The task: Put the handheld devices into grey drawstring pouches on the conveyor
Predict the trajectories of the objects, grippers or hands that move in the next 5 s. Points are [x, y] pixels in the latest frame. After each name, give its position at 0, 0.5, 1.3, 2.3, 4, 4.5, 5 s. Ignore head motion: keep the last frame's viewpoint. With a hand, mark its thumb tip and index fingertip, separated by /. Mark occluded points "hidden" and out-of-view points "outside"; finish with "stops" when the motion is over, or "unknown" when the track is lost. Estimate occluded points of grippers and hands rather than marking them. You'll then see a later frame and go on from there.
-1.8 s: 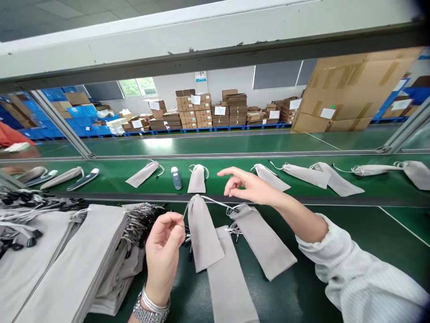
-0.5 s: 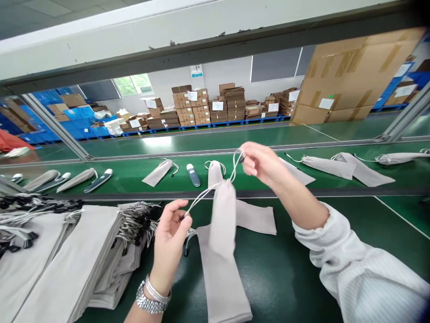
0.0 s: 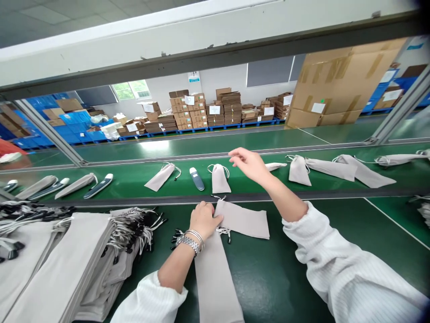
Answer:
grey drawstring pouch: [243, 220] [216, 257] [206, 275] [197, 202] [186, 191] stops
blue and white handheld device: [197, 179] [197, 179] [208, 184] hidden hidden hidden hidden
left hand: [223, 216]/[215, 216] [197, 214]/[191, 215] [197, 235]/[199, 242] [170, 213]/[165, 210] [207, 248]/[208, 237] stops
right hand: [235, 158]/[230, 155] [227, 169]/[222, 170] [208, 180]/[213, 175] [236, 157]/[236, 156] unknown

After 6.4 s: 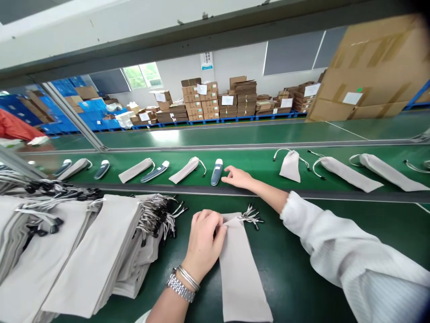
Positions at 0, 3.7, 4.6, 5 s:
grey drawstring pouch: [241, 269] [302, 151] stops
grey drawstring pouch: hidden [230, 280] [264, 179] [248, 174]
blue and white handheld device: [155, 172] [229, 200] hidden hidden
left hand: [222, 226]/[221, 232] [241, 237]/[228, 233] [216, 225]/[222, 221] [213, 226]/[219, 220]
right hand: [223, 179]/[225, 172] [239, 188]/[230, 184] [237, 146]/[239, 132] [178, 177]/[177, 170]

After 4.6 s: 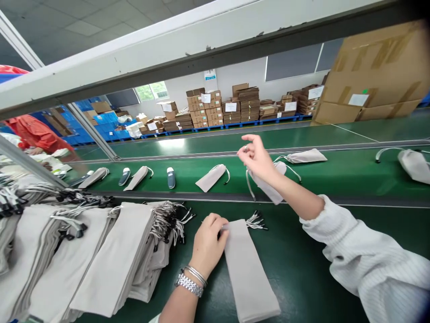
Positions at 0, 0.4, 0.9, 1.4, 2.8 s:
grey drawstring pouch: [267, 186] [252, 181] stops
grey drawstring pouch: [249, 269] [249, 269] [249, 269] [250, 273] [243, 246]
blue and white handheld device: [171, 178] [171, 178] [181, 170] [244, 186] hidden
left hand: [223, 231]/[229, 226] [220, 232]/[226, 226] [221, 230]/[225, 231] [230, 228]/[232, 232] [176, 214]/[179, 217]
right hand: [241, 155]/[243, 141] [186, 184]/[185, 177] [183, 175]/[185, 175] [236, 197]/[237, 170] [260, 195]/[256, 197]

